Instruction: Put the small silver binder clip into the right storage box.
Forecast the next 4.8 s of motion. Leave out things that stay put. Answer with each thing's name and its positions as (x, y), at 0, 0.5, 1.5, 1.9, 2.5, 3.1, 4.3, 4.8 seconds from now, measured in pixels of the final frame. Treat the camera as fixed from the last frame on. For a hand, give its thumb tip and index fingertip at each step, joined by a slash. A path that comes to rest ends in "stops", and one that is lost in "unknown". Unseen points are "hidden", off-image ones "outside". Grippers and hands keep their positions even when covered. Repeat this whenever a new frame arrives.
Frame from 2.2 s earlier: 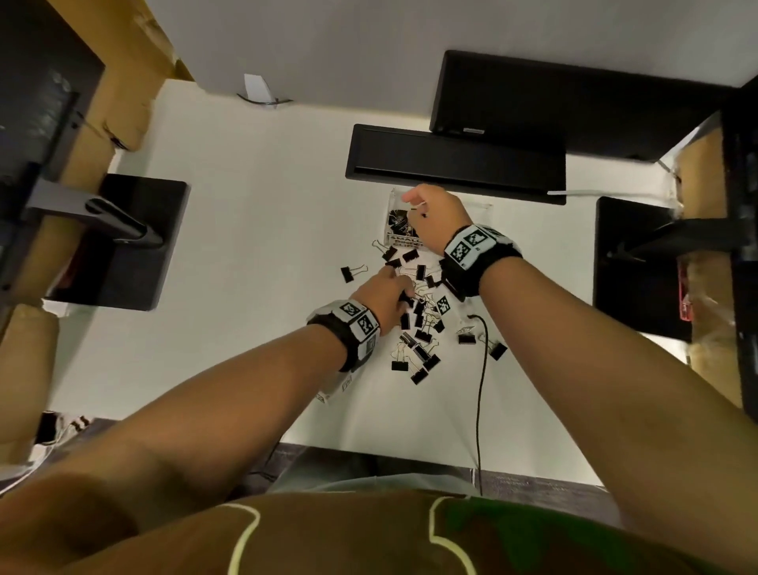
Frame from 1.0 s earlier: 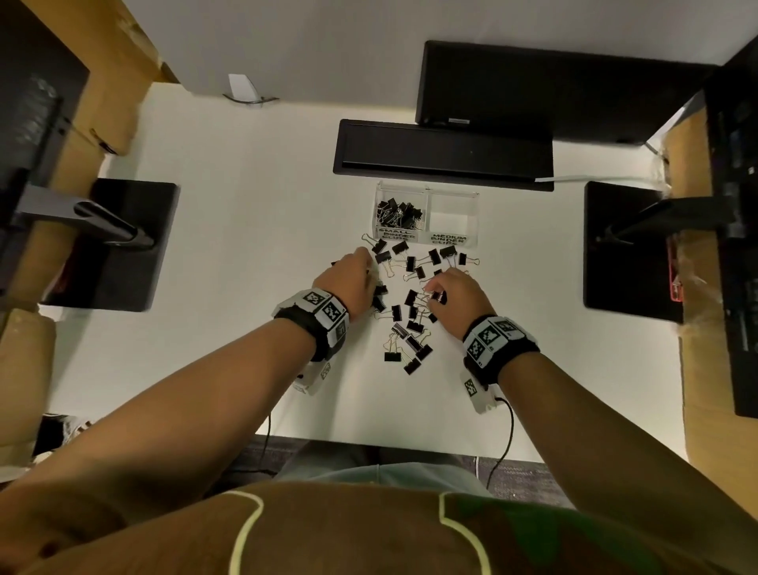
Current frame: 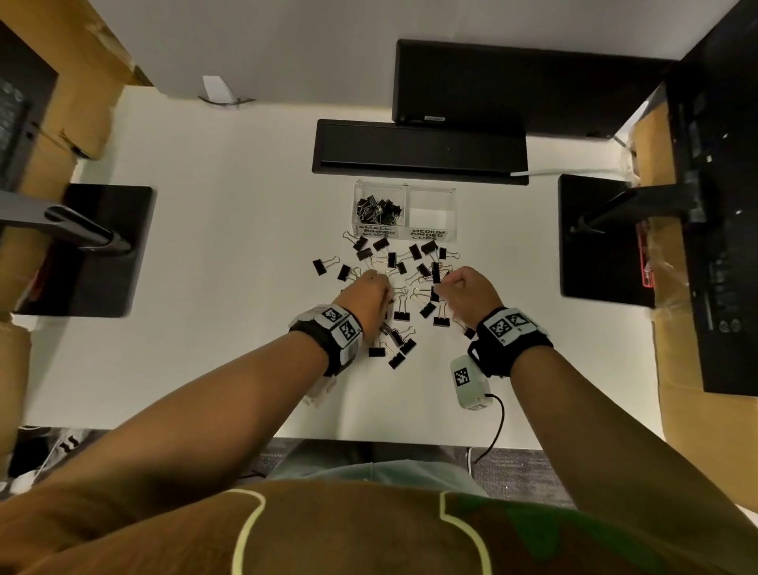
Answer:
left hand: (386, 296)/(386, 293) (377, 255)/(380, 262) (384, 239)/(383, 233) (396, 267)/(405, 258) (411, 262)/(406, 257) (421, 273)/(419, 273) (355, 214)/(370, 194) (391, 291)/(402, 265)
right hand: (437, 286)/(444, 285) (430, 276)/(429, 286) (415, 203)/(402, 209) (440, 272)/(440, 262) (450, 281)/(445, 271) (456, 272)/(453, 259) (400, 201)/(385, 189) (452, 268)/(438, 247)

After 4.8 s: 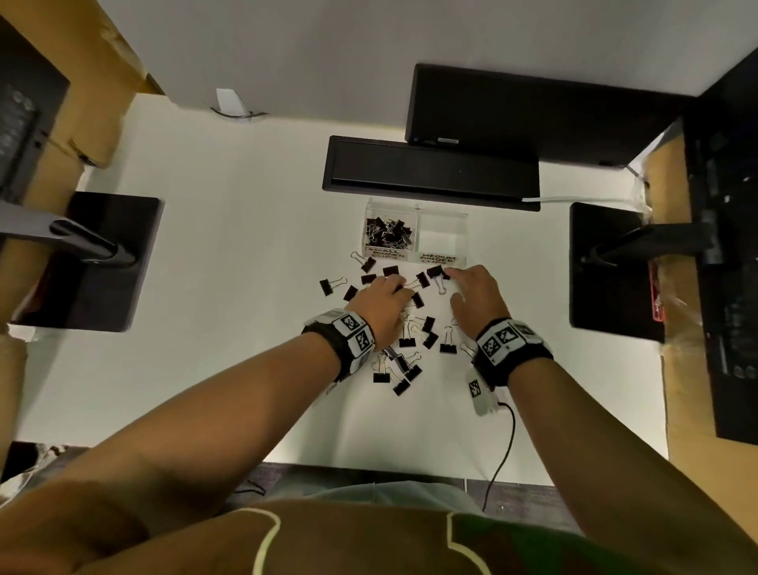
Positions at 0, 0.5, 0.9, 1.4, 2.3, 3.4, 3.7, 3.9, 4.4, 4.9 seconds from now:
black binder clip: (326, 287) (326, 287) (326, 287) (326, 287) (326, 287) (326, 287) (336, 284) (342, 283) hidden hidden
black binder clip: hidden hidden hidden hidden hidden hidden (373, 300) (373, 300) (372, 300) (389, 291)
small black binder clip: hidden hidden hidden (422, 292) (435, 337) (472, 310) (401, 231) (386, 226) hidden hidden
left hand: (398, 315)/(410, 288) (367, 289)/(371, 269) (370, 301)/(357, 271) (357, 297)/(372, 288) (360, 339)/(370, 323) (352, 329)/(366, 319) (327, 307)/(339, 279) (327, 298)/(340, 279) (329, 306)/(329, 301) (349, 337)/(345, 321)
right hand: (461, 294)/(447, 271) (448, 295)/(453, 283) (428, 288)/(426, 279) (420, 292)/(412, 290) (424, 330)/(411, 337) (460, 308)/(457, 308) (407, 237)/(390, 230) (399, 231)/(378, 220) (376, 302)/(364, 284) (387, 292)/(380, 285)

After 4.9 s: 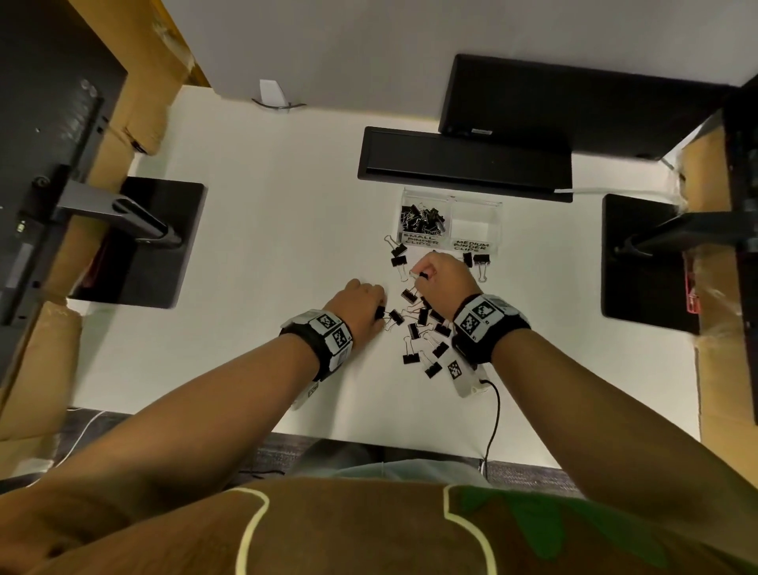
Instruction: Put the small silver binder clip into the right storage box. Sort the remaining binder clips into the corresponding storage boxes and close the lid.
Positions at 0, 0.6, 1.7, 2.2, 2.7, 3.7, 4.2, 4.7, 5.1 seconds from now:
black binder clip: (478, 329) (478, 329) (484, 327) (491, 317) (494, 229) hidden hidden hidden hidden
black binder clip: (423, 276) (483, 222) (486, 237) (486, 237) hidden hidden hidden hidden hidden
left hand: (383, 319)/(378, 305) (407, 277)/(407, 275) (453, 313)/(459, 307) (447, 326)/(451, 306) (428, 324)/(448, 306) (454, 336)/(453, 318) (454, 347)/(453, 321) (444, 323)/(448, 308) (467, 278)/(464, 266)
right hand: (421, 276)/(415, 270) (497, 214)/(484, 206) (478, 328)/(477, 312) (481, 320)/(483, 309) (487, 229)/(486, 219) (465, 304)/(464, 284) (472, 308)/(450, 278) (472, 304)/(465, 297) (480, 309)/(473, 302)

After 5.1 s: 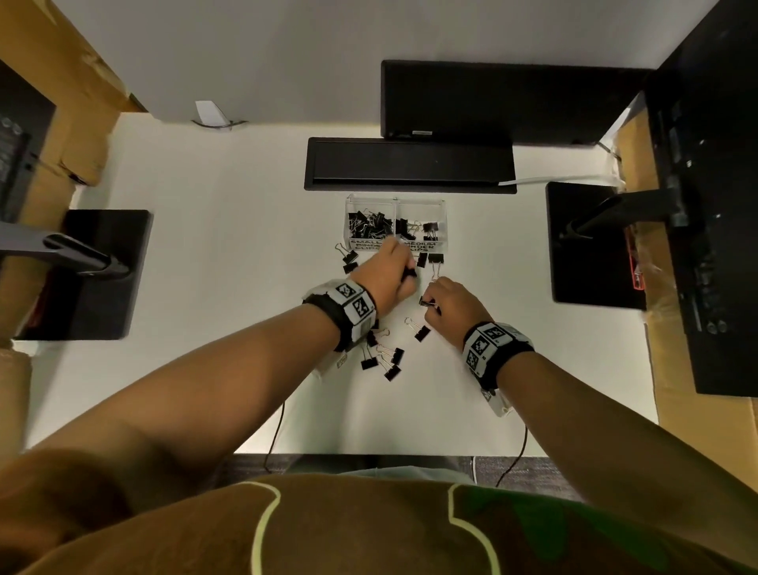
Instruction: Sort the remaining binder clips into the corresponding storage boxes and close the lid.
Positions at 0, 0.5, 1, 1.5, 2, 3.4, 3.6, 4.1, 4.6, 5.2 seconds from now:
black binder clip: (397, 356) (397, 356) (397, 356) (397, 356) (392, 364) (389, 368) (399, 352) (374, 339) (418, 316) (425, 214)
black binder clip: (422, 333) (422, 333) (422, 333) (419, 337) (403, 353) hidden hidden hidden hidden hidden
left hand: (413, 279)/(410, 267) (416, 226)/(417, 211) (377, 336)/(381, 322) (367, 346)/(369, 330) (368, 364)/(374, 347) (337, 314)/(348, 310) (350, 322)/(355, 312) (340, 329)/(341, 322) (404, 247)/(407, 235) (403, 224)/(409, 218)
right hand: (434, 307)/(427, 301) (443, 256)/(445, 248) (422, 239)/(410, 249) (415, 340)/(412, 324) (400, 354)/(396, 347) (382, 379)/(386, 361) (396, 359)/(393, 344) (377, 341)/(374, 326) (414, 321)/(417, 314) (424, 215)/(425, 205)

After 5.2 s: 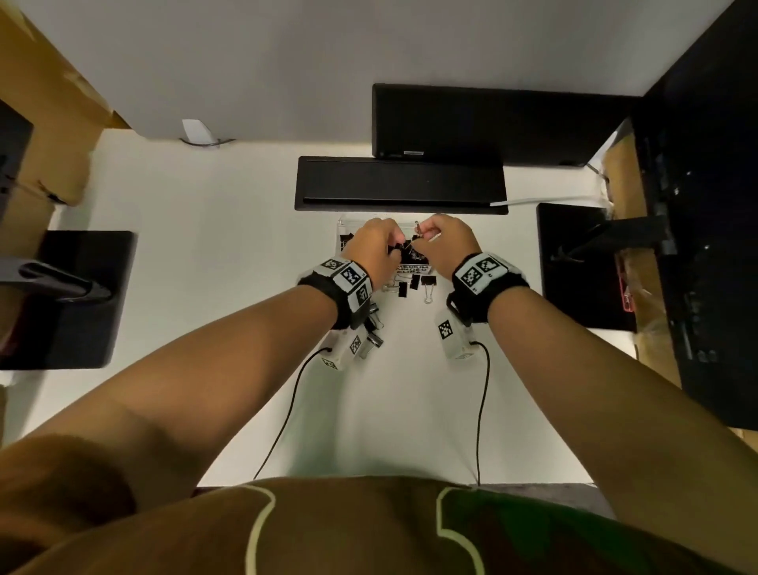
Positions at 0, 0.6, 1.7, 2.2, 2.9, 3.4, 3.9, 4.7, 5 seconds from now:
black binder clip: (343, 290) (343, 290) hidden hidden (345, 293) (348, 316) (348, 305) hidden hidden
black binder clip: (429, 281) hidden (438, 301) (420, 228) hidden hidden hidden hidden hidden
black binder clip: (415, 281) (415, 281) (430, 294) (415, 225) hidden hidden hidden hidden hidden
black binder clip: (403, 289) (402, 302) (404, 240) hidden hidden hidden hidden hidden hidden
black binder clip: (373, 279) (373, 279) hidden hidden (372, 283) (393, 286) (398, 237) hidden hidden
black binder clip: hidden hidden (371, 351) (371, 351) (371, 351) (371, 351) (371, 351) (388, 359) (388, 357)
black binder clip: hidden hidden hidden hidden (359, 335) (359, 335) (359, 335) (359, 335) (376, 346)
left hand: (396, 249)/(402, 243) (381, 315)/(401, 293) (399, 246)/(409, 235) (388, 271)/(394, 257) (334, 304)/(348, 279) (350, 323)/(342, 306) (348, 306)/(349, 301) (398, 249)/(407, 239) (384, 273)/(396, 257)
right hand: (417, 239)/(419, 229) (430, 308)/(421, 292) (431, 297)/(430, 290) (417, 230)/(414, 218) (385, 302)/(370, 278) (387, 292)/(387, 279) (395, 235)/(400, 234) (379, 364)/(382, 355) (391, 361)/(384, 346)

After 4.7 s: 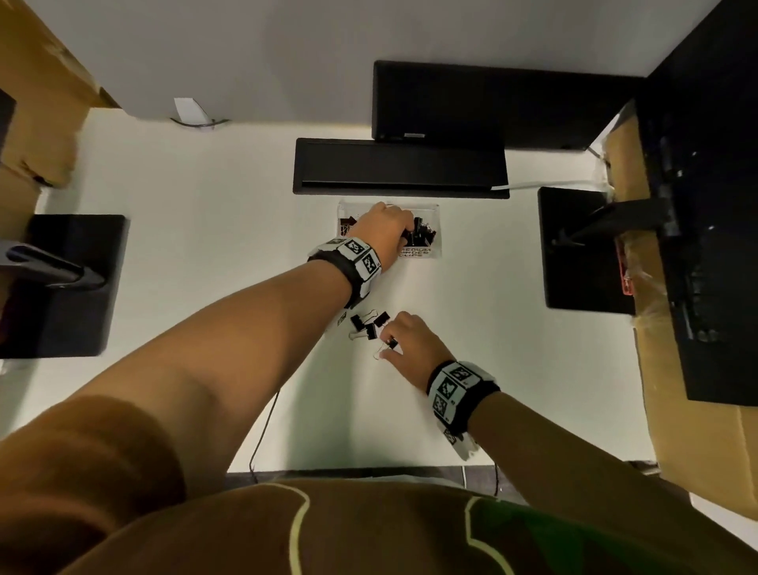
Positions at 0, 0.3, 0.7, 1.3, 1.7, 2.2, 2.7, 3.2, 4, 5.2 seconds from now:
black binder clip: (392, 343) (393, 341) (393, 349) (392, 328) (394, 318) (407, 304) (432, 215) hidden hidden hidden
black binder clip: (381, 319) (384, 327) (378, 335) (378, 333) (379, 323) (393, 301) (417, 209) hidden hidden hidden
black binder clip: (371, 331) (371, 331) (371, 331) (371, 331) (371, 331) (371, 331) (371, 331) (367, 334) (439, 219) hidden
black binder clip: (358, 322) (358, 322) (358, 326) hidden hidden hidden hidden hidden (420, 211) hidden
left hand: (400, 232)/(409, 223) (387, 257)/(398, 240) (355, 322)/(368, 307) (356, 325)/(363, 307) (338, 291)/(349, 265) (337, 301)/(346, 282) (333, 304)/(339, 294) (341, 299)/(341, 299) (423, 218)/(425, 205) (379, 235)/(372, 218)
right hand: (381, 349)/(384, 340) (394, 346)/(386, 331) (395, 350)/(395, 347) (386, 327)/(388, 318) (394, 320)/(388, 312) (407, 301)/(405, 303) (425, 212)/(423, 212) (366, 342)/(357, 325) (444, 216)/(441, 222) (398, 229)/(405, 223)

